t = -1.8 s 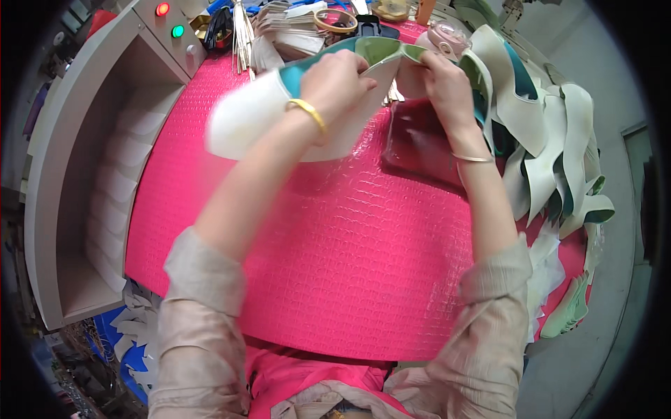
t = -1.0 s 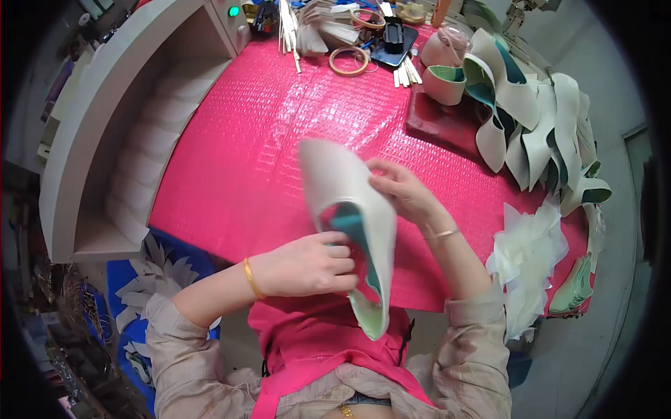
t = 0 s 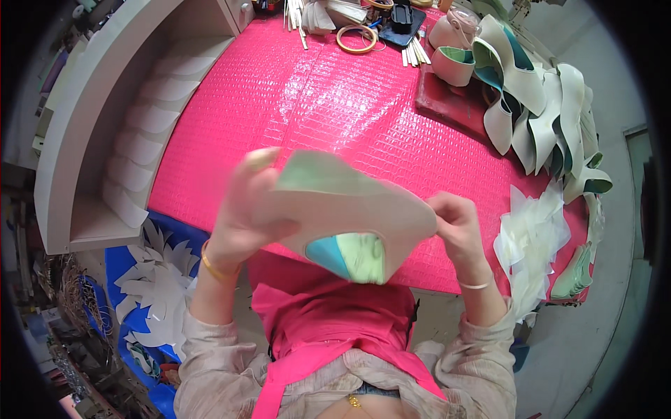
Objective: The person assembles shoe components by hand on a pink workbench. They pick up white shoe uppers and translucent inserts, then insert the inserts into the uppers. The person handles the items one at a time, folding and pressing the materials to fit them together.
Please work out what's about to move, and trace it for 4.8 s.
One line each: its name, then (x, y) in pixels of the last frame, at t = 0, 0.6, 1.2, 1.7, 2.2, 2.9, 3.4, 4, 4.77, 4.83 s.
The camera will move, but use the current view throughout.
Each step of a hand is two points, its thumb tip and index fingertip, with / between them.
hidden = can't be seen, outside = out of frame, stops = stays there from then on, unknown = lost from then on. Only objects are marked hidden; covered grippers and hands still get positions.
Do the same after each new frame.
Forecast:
white shoe upper with teal lining: (351, 215) (352, 192) (347, 175) stops
large bunch of translucent sheets: (532, 246) (532, 246) (532, 246) (532, 246) (532, 246) (532, 246) (532, 246) (532, 246) (514, 239) (515, 238)
small bunch of translucent sheets: hidden hidden hidden hidden hidden hidden (486, 353) (475, 381) (440, 238) (437, 233)
left hand: (299, 244)/(287, 154) (351, 163)/(365, 120) (503, 253)/(512, 244) (512, 249)/(519, 242) (514, 248)/(525, 241) (498, 304)/(522, 303) (501, 290)/(520, 295) (523, 338)/(523, 320) (439, 206)/(436, 194) (435, 202)/(432, 191)
right hand: (412, 226)/(406, 224) (450, 260)/(455, 240) (558, 248)/(560, 243) (567, 248)/(567, 243) (562, 257)/(562, 252) (524, 318)/(534, 310) (504, 364)/(507, 363) (516, 385)/(519, 382) (554, 234)/(558, 232) (556, 240)/(558, 236)

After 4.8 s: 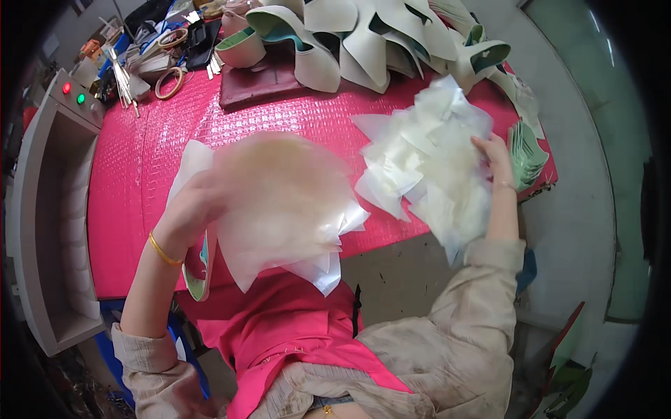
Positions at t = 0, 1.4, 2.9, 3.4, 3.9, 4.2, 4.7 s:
large bunch of translucent sheets: (432, 162) (113, 349) (134, 378) (131, 382) (123, 381) stops
small bunch of translucent sheets: (287, 209) hidden (400, 166) stops
left hand: (236, 187)/(245, 176) outside/(160, 409) (150, 396)/(149, 388) (150, 396)/(151, 391) (111, 176)/(99, 163) (116, 108)/(107, 99) (119, 106)/(103, 99)
right hand: (475, 138)/(479, 133) (78, 280)/(76, 260) unknown

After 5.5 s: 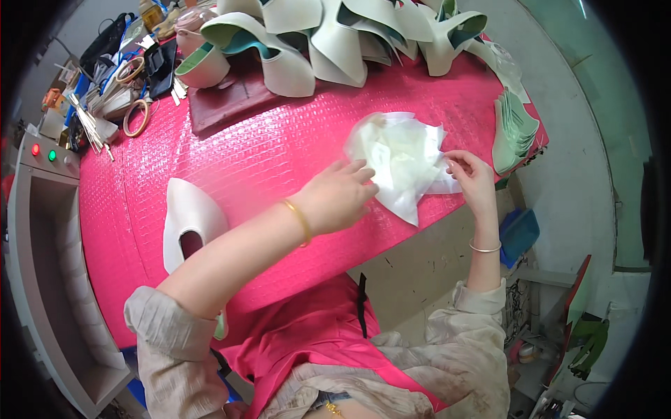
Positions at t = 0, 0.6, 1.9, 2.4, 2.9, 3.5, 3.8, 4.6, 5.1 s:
small bunch of translucent sheets: (404, 162) (410, 161) (411, 157) (419, 157) (421, 163) (417, 171) (417, 166) (428, 163) (422, 162)
translucent toe insert: hidden hidden hidden hidden hidden hidden hidden (490, 132) (347, 161)
left hand: (358, 208)/(371, 186) (362, 179)/(364, 165) (376, 157)/(377, 152) (385, 174)/(387, 164) (382, 182)/(385, 172) (382, 184)/(380, 171) (378, 179)/(376, 173) (414, 185)/(415, 167) (345, 150)/(337, 153)
right hand: (450, 163)/(448, 155) (386, 146)/(385, 148) (391, 160)/(390, 153) (403, 166)/(403, 162) (396, 175)/(401, 177) (401, 168)/(407, 162) (426, 151)/(430, 153) (533, 133)/(533, 137) (384, 198)/(390, 165)

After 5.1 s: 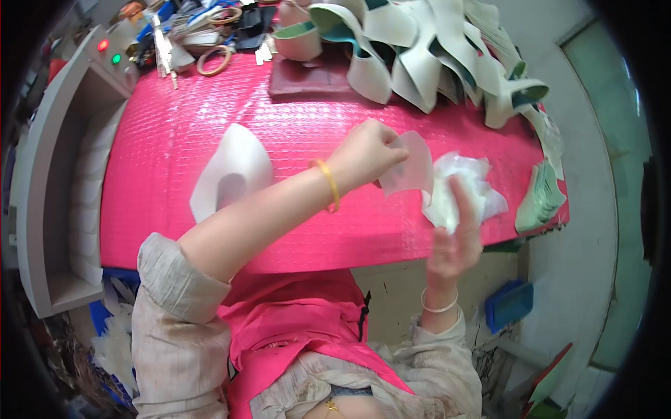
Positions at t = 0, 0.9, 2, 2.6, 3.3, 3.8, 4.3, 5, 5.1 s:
white shoe upper with teal lining: (233, 176) (233, 176) (381, 328) (259, 261) (265, 267) (266, 267) (275, 266) (254, 263) (255, 249)
translucent toe insert: (407, 166) (278, 181) (490, 319) (311, 255) (278, 244) (275, 239) (281, 237) (266, 231) (267, 204)
left hand: (410, 155)/(400, 157) (211, 173)/(235, 161) (344, 323)/(355, 310) (239, 266)/(245, 245) (235, 241)/(231, 252) (234, 247)/(225, 243) (243, 275)/(244, 258) (202, 241)/(200, 214) (213, 235)/(216, 208)
right hand: (434, 202)/(448, 176) (238, 177)/(260, 131) (485, 307)/(463, 318) (298, 240)/(285, 239) (266, 226)/(278, 233) (262, 225)/(278, 232) (286, 242)/(307, 235) (268, 264)/(256, 256) (268, 246)/(251, 240)

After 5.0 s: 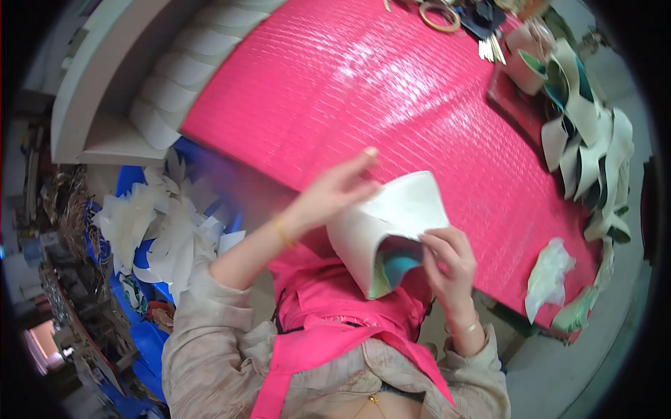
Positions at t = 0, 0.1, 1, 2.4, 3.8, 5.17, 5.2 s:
white shoe upper with teal lining: (386, 230) (403, 221) (425, 86) (425, 86) (415, 98) (459, 66) (460, 65)
translucent toe insert: (407, 204) (430, 184) (429, 58) (429, 58) (424, 68) hidden hidden
white curved heel stiffener: hidden hidden (257, 2) (553, 167) (550, 224) (535, 122) (537, 126)
left hand: (374, 187)/(376, 154) (401, 192)/(400, 161) (286, 0)/(278, 0) (451, 116)/(453, 108) (469, 177)/(456, 146) (537, 93)/(525, 119) (543, 84)/(531, 111)
right hand: (427, 249)/(427, 238) (451, 238)/(449, 226) (479, 73)/(485, 51) (569, 168)/(558, 147) (565, 251)/(561, 225) (527, 151)/(569, 124) (532, 157)/(582, 132)

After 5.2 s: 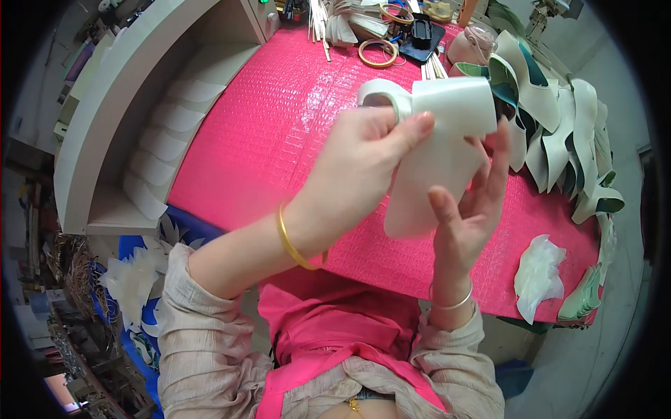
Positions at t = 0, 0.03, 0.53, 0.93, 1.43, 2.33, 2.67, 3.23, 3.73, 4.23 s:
white shoe upper with teal lining: (386, 105) (387, 104) (435, 152) (447, 123) (414, 138) (392, 165) (372, 163) (387, 161) (354, 135) (354, 140)
white curved heel stiffener: (440, 147) (441, 151) (467, 129) (460, 103) (433, 176) (392, 201) (373, 209) (383, 192) (359, 153) (360, 155)
left hand: (427, 121)/(432, 147) (432, 109)/(437, 136) (465, 72)/(466, 98) (485, 74)/(474, 69) (401, 197)/(410, 188) (373, 241)/(378, 225) (382, 193)/(375, 148) (360, 218)/(362, 206) (334, 128)/(357, 134) (325, 119)/(348, 132)
right hand: (437, 179)/(489, 130) (440, 184)/(505, 133) (449, 186)/(507, 152) (422, 152)/(463, 131) (463, 168)/(452, 166) (405, 153)/(405, 144) (368, 173)/(370, 150) (403, 133)/(400, 132) (373, 188)/(372, 143) (359, 187)/(355, 176)

